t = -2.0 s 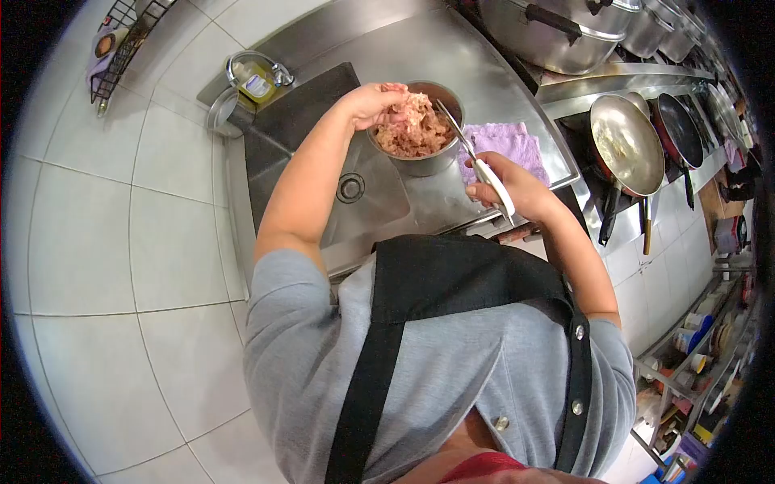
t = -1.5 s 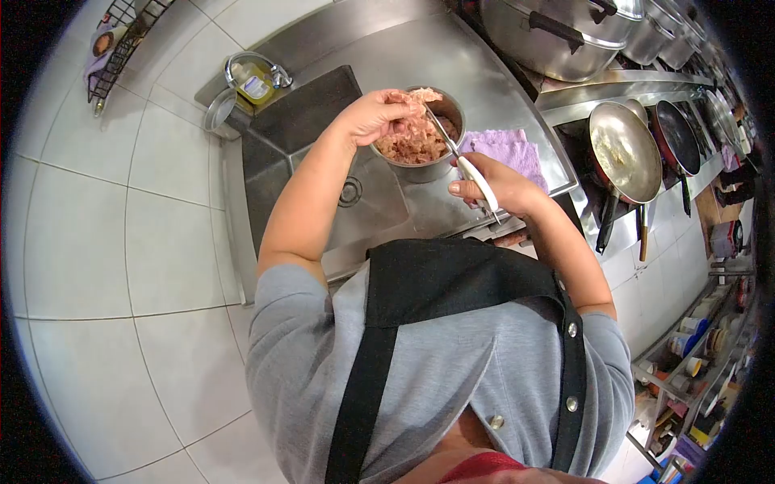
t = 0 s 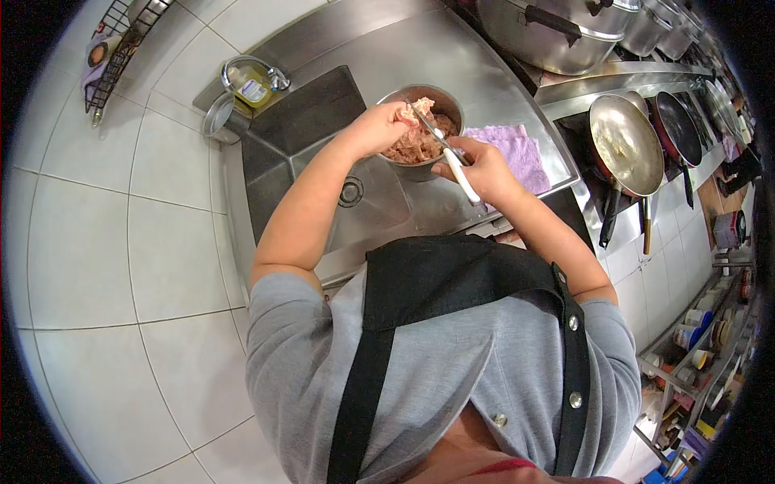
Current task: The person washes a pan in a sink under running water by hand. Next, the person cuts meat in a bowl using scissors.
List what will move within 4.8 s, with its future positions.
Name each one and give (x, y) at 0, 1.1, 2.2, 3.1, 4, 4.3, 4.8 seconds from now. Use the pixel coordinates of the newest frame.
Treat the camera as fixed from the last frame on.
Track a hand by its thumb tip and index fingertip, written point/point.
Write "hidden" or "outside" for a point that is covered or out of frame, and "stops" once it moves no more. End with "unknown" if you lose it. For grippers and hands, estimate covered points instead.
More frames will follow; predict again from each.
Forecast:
white-handled kitchen scissors: (446, 149) (457, 146) (480, 160) (484, 160) (481, 166) (474, 169) (460, 165)
raw meat pieces: (417, 119) (400, 123) (415, 135) (415, 139) (417, 137) (419, 139) (412, 116)
left hand: (407, 125)/(407, 125) (393, 115)/(400, 111) (403, 126)/(404, 113) (405, 113)/(398, 109) (411, 108)/(417, 105) (420, 135)/(422, 126) (412, 95)/(419, 96)
right hand: (437, 169)/(449, 146) (460, 145)/(442, 160) (470, 195)/(467, 165) (474, 196)/(472, 167) (476, 204)/(471, 175) (474, 207)/(471, 178) (455, 192)/(449, 182)

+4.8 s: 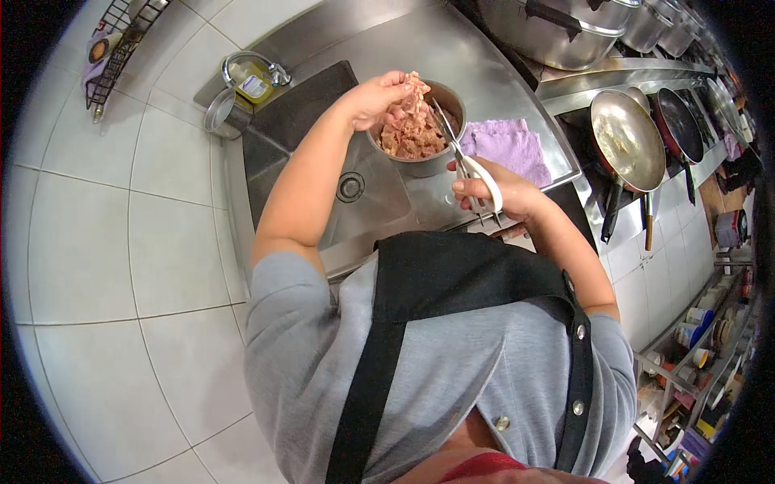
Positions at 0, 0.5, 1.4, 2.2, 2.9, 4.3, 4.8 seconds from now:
white-handled kitchen scissors: (461, 157) (458, 161) (456, 155) (458, 144) (449, 145) (450, 136) (447, 137)
raw meat pieces: (413, 109) (428, 120) (427, 122) (432, 116) (426, 118) (429, 111) (422, 112)
left hand: (413, 88)/(420, 89) (434, 105)/(439, 113) (433, 125)/(431, 133) (434, 118)/(431, 117) (418, 120)/(420, 115) (426, 120)/(429, 122) (424, 111)/(432, 113)
right hand: (456, 184)/(450, 175) (454, 192)/(458, 163) (447, 187)/(455, 159) (451, 174)/(465, 145) (443, 172)/(456, 150) (442, 171)/(458, 127) (443, 162)/(456, 132)

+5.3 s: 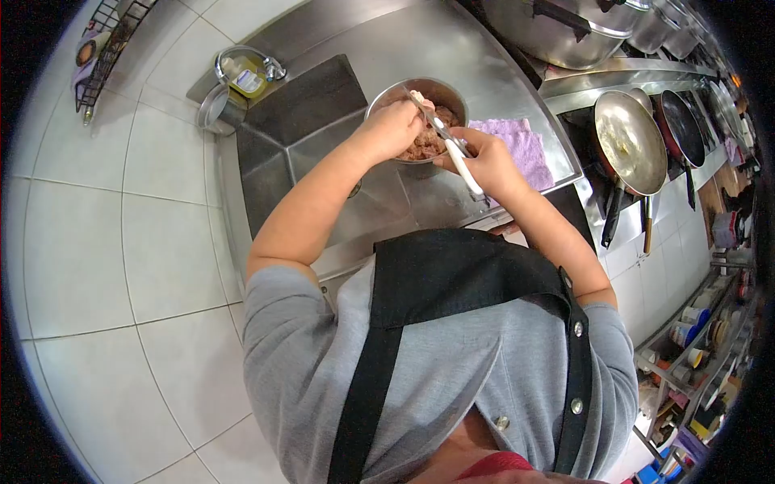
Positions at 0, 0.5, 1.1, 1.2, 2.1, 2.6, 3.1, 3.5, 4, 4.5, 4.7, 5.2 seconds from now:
white-handled kitchen scissors: (447, 139) (445, 143) (448, 144) (448, 143) (448, 129) (439, 122) (442, 131) (487, 103) (485, 163) (493, 175) (497, 178) (501, 179)
raw meat pieces: (421, 114) (418, 125) (426, 122) (426, 121) (417, 125) (414, 129) (412, 132) (415, 133) (416, 130) (420, 127) stops
left hand: (423, 113)/(424, 107) (411, 118)/(411, 122) (420, 120)/(418, 119) (420, 115)/(421, 116) (421, 107)/(434, 101) (414, 101)/(423, 99) (414, 99)/(420, 97) (405, 95)/(413, 85) (426, 103)/(433, 73) (418, 109)/(424, 96) (412, 117)/(426, 87) (419, 122)/(407, 109)
right hand: (437, 160)/(451, 133) (437, 165)/(429, 154) (437, 171)/(450, 139) (438, 171)/(450, 138) (471, 123)/(432, 140) (462, 103)/(426, 131) (459, 121)/(426, 142) (470, 131)/(465, 109) (480, 197)/(479, 170) (488, 204)/(487, 180) (492, 206)/(491, 182) (496, 209)/(496, 180)

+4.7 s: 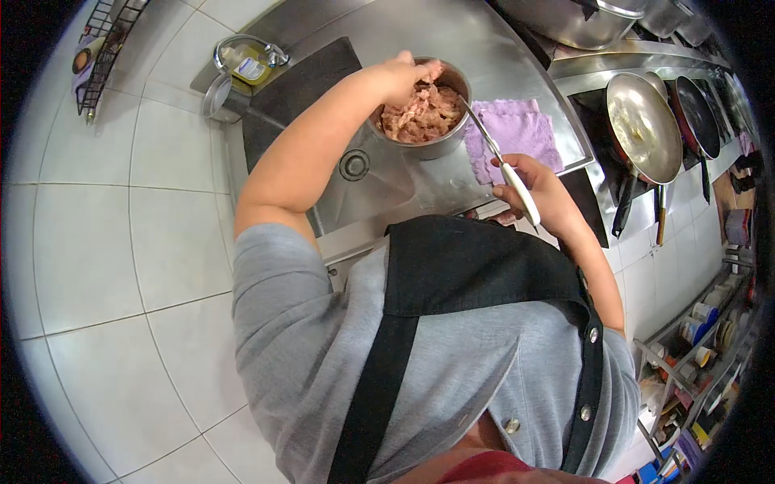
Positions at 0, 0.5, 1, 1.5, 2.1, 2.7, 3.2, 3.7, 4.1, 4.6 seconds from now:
white-handled kitchen scissors: (500, 161) (505, 162) (506, 164) (503, 166) (498, 172) (503, 166) (481, 166) (484, 162) (490, 164) (493, 165)
left hand: (413, 98)/(427, 68) (421, 104)/(408, 91) (418, 132)/(404, 119) (415, 93)/(407, 95) (418, 118)/(407, 104) (419, 123)/(412, 117) (416, 101)/(419, 105) (405, 97)/(410, 88) (414, 101)/(418, 87) (416, 120)/(409, 117)
right hand: (495, 191)/(494, 165) (498, 193)/(499, 163) (500, 193)/(499, 164) (497, 196)/(498, 165) (494, 201)/(494, 171) (499, 199)/(499, 165) (478, 168)/(465, 168) (474, 165)/(465, 160) (483, 175)/(473, 164) (488, 175)/(477, 163)

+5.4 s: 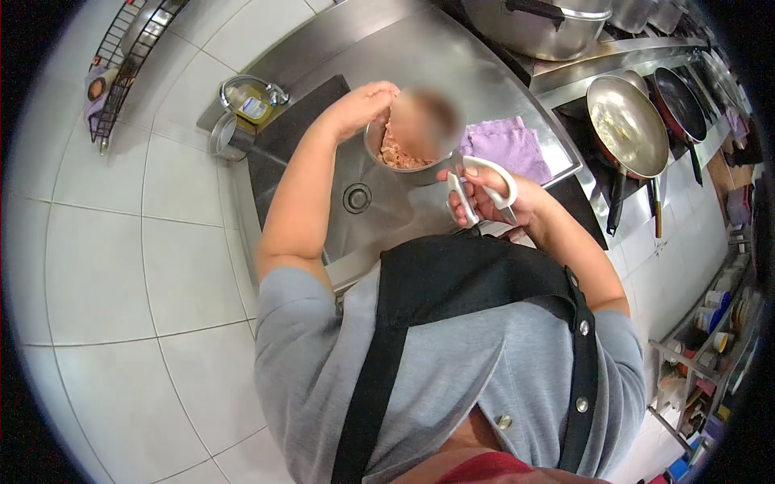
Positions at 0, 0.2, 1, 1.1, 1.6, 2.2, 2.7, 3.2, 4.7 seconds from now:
white-handled kitchen scissors: (461, 169) (450, 162) (446, 150) (443, 148) (458, 142) (467, 161) (472, 169) (465, 163) (473, 165)
raw meat pieces: (406, 131) (414, 131) (421, 129) (426, 133) (413, 137) (416, 137) (417, 137) (411, 139) (419, 136)
left hand: (394, 96)/(403, 103) (408, 115)/(413, 113) (413, 123)/(409, 121) (419, 130)/(415, 129) (405, 124)/(405, 119) (381, 150)/(380, 143) (388, 146)/(388, 140) (409, 118)/(399, 121) (405, 155)/(404, 153)
right hand: (465, 167)/(443, 177) (451, 167)/(436, 176) (437, 175)/(446, 158) (433, 173)/(442, 157) (450, 157)/(453, 159) (461, 184)/(462, 173) (466, 195)/(467, 181) (461, 189)/(460, 172) (470, 196)/(467, 176)

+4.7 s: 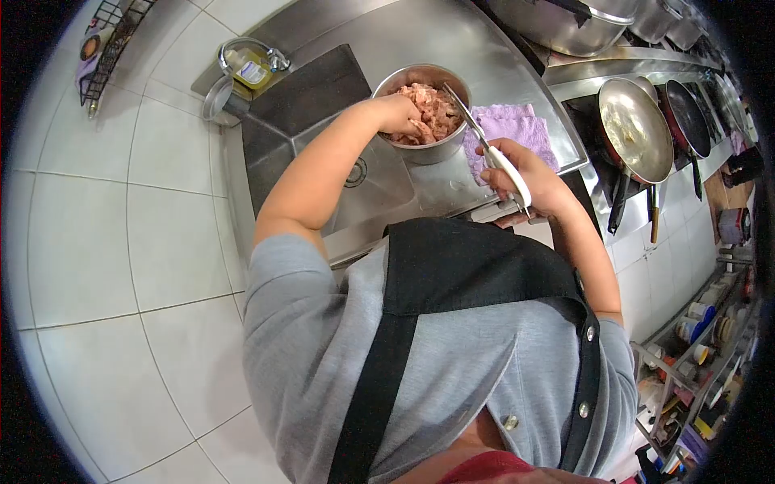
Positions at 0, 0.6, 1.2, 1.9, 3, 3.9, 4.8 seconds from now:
white-handled kitchen scissors: (488, 146) (480, 144) (477, 140) (446, 122) (448, 125) (448, 127) (463, 143)
raw meat pieces: (427, 111) (424, 111) (414, 88) (413, 93) (426, 98) (424, 104) (416, 108)
left hand: (411, 130)/(410, 128) (420, 104)/(423, 101) (400, 69)/(416, 67) (398, 104)/(414, 86) (418, 102)/(420, 98) (415, 112)/(415, 98) (404, 88)/(420, 95)
right hand: (483, 178)/(480, 157) (477, 174)/(472, 156) (472, 169)/(463, 148) (466, 126)/(436, 136) (439, 160)/(458, 112) (441, 154)/(457, 126) (472, 135)/(451, 153)

